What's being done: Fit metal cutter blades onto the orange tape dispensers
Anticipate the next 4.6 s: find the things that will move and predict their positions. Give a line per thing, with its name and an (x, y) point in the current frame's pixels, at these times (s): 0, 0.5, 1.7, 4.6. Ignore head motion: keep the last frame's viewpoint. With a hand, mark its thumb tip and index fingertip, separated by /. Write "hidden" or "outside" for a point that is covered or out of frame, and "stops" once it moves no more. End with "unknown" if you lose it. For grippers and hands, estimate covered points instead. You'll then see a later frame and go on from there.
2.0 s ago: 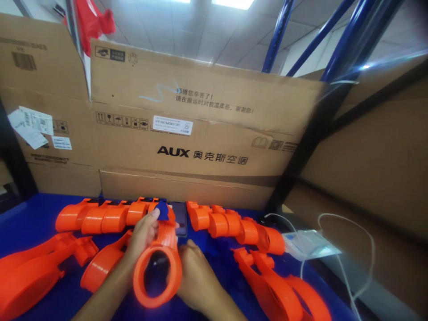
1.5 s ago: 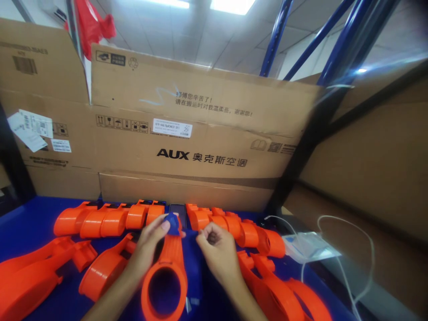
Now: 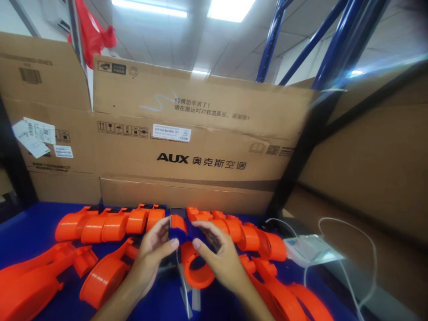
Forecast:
orange tape dispenser: (194, 257) (177, 239) (192, 241) hidden
left hand: (178, 236)/(174, 217) (182, 239)/(177, 216) (189, 251)/(181, 215) unknown
right hand: (194, 238)/(193, 220) (186, 254)/(188, 223) (212, 221)/(205, 212) (198, 234)/(188, 224)

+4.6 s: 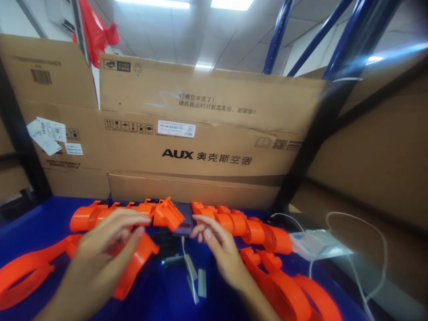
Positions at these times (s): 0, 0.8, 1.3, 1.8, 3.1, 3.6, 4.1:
orange tape dispenser: hidden (178, 255) (179, 255) hidden (178, 262) (180, 262) (183, 265)
metal cutter blade: (202, 283) (202, 283) (201, 280) (202, 268) (208, 217) (208, 219) (204, 220)
right hand: (204, 226)/(195, 218) (200, 243)/(201, 250) (203, 284)/(203, 268) (204, 286)/(204, 258) (212, 220)/(212, 215) (211, 221)/(210, 216) (207, 223)/(205, 219)

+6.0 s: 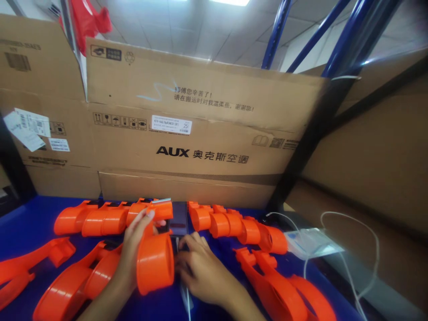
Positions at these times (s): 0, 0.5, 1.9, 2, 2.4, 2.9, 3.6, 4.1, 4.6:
orange tape dispenser: (154, 252) (160, 258) (185, 276) (182, 275) (178, 275) (164, 267) (172, 273) stops
metal cutter blade: (161, 201) (166, 203) (183, 218) (182, 217) (179, 214) (168, 210) (175, 215) (178, 221) (177, 219)
small black plastic clip: hidden hidden (183, 224) (182, 223) (179, 221) (168, 215) (175, 222) (178, 228) (177, 226)
small blue plastic side plate: hidden hidden hidden hidden hidden hidden hidden (200, 227) (194, 239)
left hand: (153, 211)/(155, 218) (160, 213)/(160, 213) (183, 234)/(180, 217) (180, 232)/(178, 217) (177, 228)/(176, 218) (168, 224)/(166, 219) (176, 227)/(168, 213) (181, 233)/(179, 223) (180, 230)/(177, 222)
right hand: (181, 268)/(176, 267) (183, 261)/(179, 256) (197, 232)/(191, 211) (201, 228)/(195, 213) (208, 256)/(212, 260) (190, 261)/(196, 248) (196, 254)/(192, 249) (200, 224)/(203, 227) (193, 236)/(198, 239)

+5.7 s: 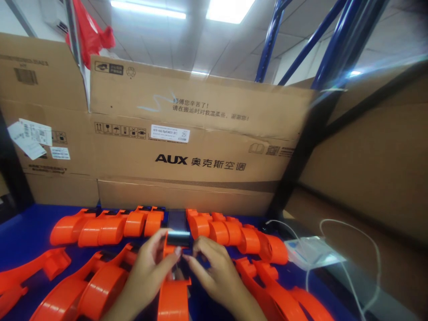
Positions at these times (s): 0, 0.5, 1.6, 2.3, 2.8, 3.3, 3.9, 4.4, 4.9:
orange tape dispenser: (173, 292) (172, 301) (157, 290) (166, 298) (168, 301) (167, 292) (188, 275) (192, 274) (191, 272)
small black plastic clip: (179, 241) (184, 247) hidden hidden hidden hidden (162, 236) (167, 236) (166, 235)
small blue plastic side plate: (188, 253) (196, 257) (151, 230) (159, 251) (169, 249) (162, 238) (176, 242) stops
left hand: (181, 246)/(178, 235) (186, 251)/(179, 221) (156, 229)/(174, 230) (161, 249)/(168, 227) (170, 248)/(173, 231) (166, 236)/(171, 223) (177, 243)/(173, 225) (181, 246)/(175, 223) (179, 248)/(174, 224)
right hand: (188, 253)/(197, 263) (202, 241)/(194, 224) (193, 238)/(189, 254) (181, 285)/(177, 295) (204, 242)/(200, 246) (197, 234)/(188, 231) (197, 244)/(196, 227) (192, 249)/(190, 230) (192, 249)/(190, 230)

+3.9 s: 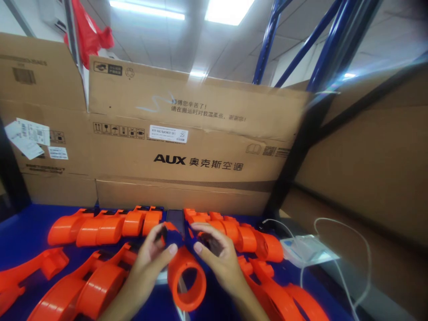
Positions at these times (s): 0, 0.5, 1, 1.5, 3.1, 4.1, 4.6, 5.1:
orange tape dispenser: (185, 272) (189, 271) (189, 270) (190, 272) (172, 245) (80, 241) hidden hidden
left hand: (175, 242)/(171, 224) (179, 243)/(173, 222) (177, 246)/(172, 223) (176, 249)/(170, 221) (177, 254)/(169, 220) (85, 232)/(91, 206) unknown
right hand: (195, 242)/(193, 225) (189, 247)/(188, 228) (189, 247)/(188, 228) (189, 250)/(190, 223) (184, 257)/(192, 225) (217, 235)/(190, 231) (212, 236)/(187, 238) (212, 237)/(187, 239)

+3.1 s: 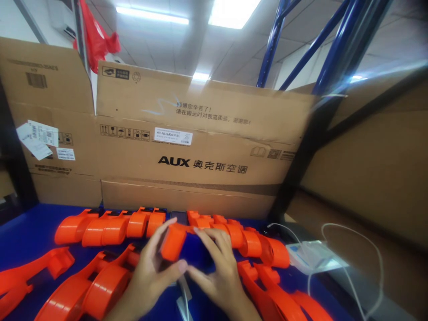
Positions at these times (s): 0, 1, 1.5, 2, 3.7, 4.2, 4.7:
orange tape dispenser: (177, 248) (82, 244) hidden hidden (8, 273) stops
orange tape dispenser: (19, 281) (19, 281) (19, 281) (19, 281) (162, 275) (157, 279) (160, 282)
left hand: (182, 257)/(174, 223) (92, 232)/(97, 207) unknown
right hand: (188, 261)/(197, 228) (222, 239)/(194, 234) (217, 240)/(192, 241) (217, 241)/(192, 242) (176, 280)/(175, 280) (177, 272)/(174, 276) (175, 282)/(174, 283)

